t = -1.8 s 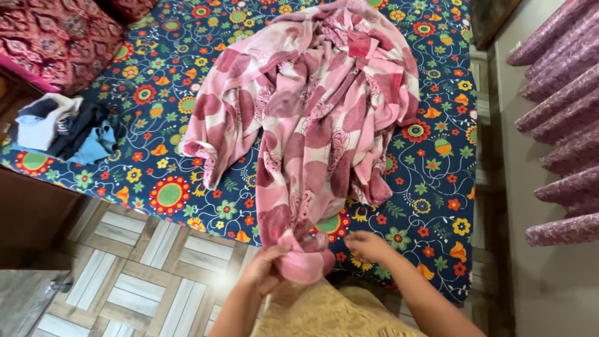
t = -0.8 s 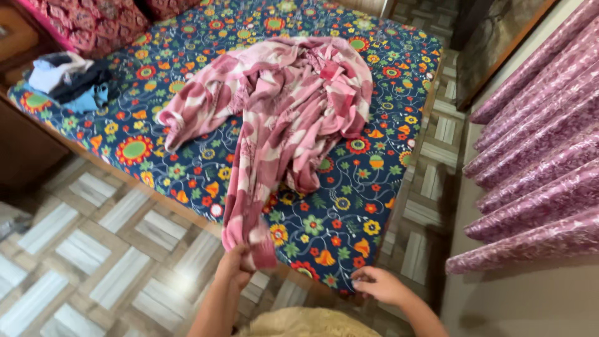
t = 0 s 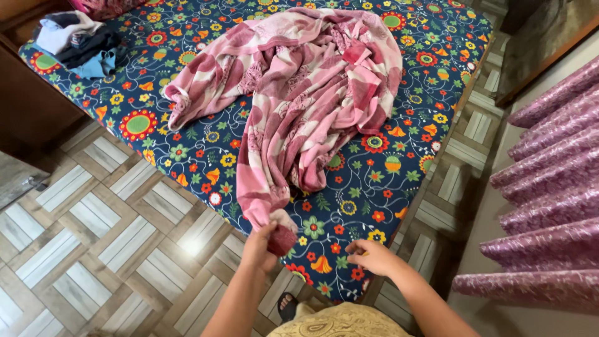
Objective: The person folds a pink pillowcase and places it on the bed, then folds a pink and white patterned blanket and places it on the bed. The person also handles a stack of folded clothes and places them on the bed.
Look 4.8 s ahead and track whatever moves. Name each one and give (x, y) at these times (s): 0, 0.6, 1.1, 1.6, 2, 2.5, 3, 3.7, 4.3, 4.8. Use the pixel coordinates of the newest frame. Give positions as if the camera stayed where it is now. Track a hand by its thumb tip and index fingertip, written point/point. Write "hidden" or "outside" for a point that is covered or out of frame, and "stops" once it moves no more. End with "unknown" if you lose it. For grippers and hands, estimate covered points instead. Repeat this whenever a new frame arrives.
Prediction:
pink and white patterned blanket: (299, 94) (305, 84) (311, 86) (313, 82) (298, 77) (294, 83) (301, 85) (324, 59) (326, 81) (318, 121)
left hand: (274, 223)/(275, 216) (286, 214)/(278, 206) (280, 236)/(273, 233) (283, 222)/(272, 218) (296, 205)/(289, 201) (274, 214)/(264, 213) (282, 213)/(273, 214) (273, 219)/(276, 211) (280, 250)/(280, 230) (171, 289)/(180, 284)
right hand: (349, 259)/(348, 252) (352, 232)/(348, 228) (362, 211)/(358, 208) (341, 195)/(330, 181) (329, 164)/(320, 164) (342, 150)/(327, 141) (352, 122)/(345, 116) (354, 133)/(342, 121) (318, 232)/(296, 209) (370, 208)/(384, 204)

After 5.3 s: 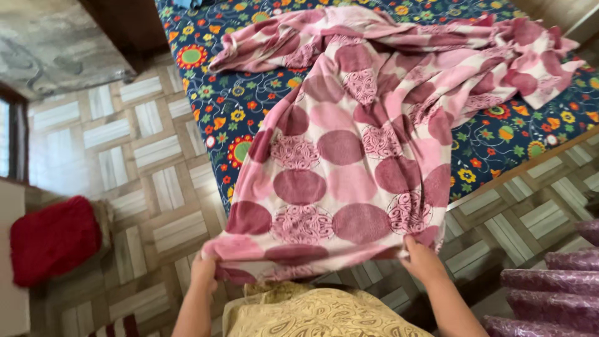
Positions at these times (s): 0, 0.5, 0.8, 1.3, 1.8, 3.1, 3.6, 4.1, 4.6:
pink and white patterned blanket: (360, 131) (356, 141) (351, 158) (339, 140) (339, 140) (326, 111) (312, 70) (331, 79) (320, 47)
left hand: (215, 250)/(217, 245) (216, 258)/(207, 253) (138, 301)/(134, 298) (176, 309)/(175, 287) (169, 270)/(181, 253) (121, 96)/(133, 96) (230, 110)/(239, 112) (298, 114)/(299, 119) (295, 15)/(309, 20)
right hand: (399, 259)/(405, 245) (408, 238)/(399, 225) (378, 280)/(366, 265) (316, 313)/(324, 293) (276, 279)/(282, 265) (265, 155)/(282, 157) (241, 140)/(246, 140) (230, 154)/(244, 161) (238, 142)/(250, 141)

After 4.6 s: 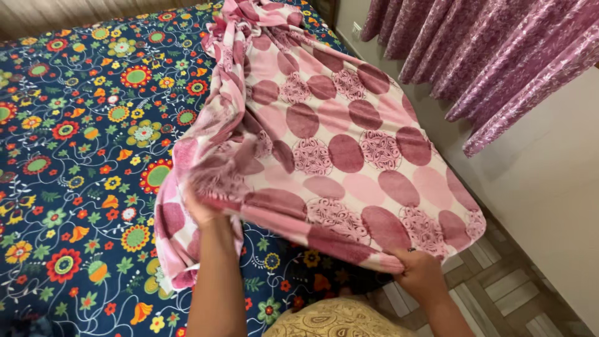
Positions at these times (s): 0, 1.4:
pink and white patterned blanket: (309, 140) (331, 214)
left hand: (207, 174)/(214, 161) outside
right hand: (388, 265)/(384, 249) (447, 292)/(444, 275)

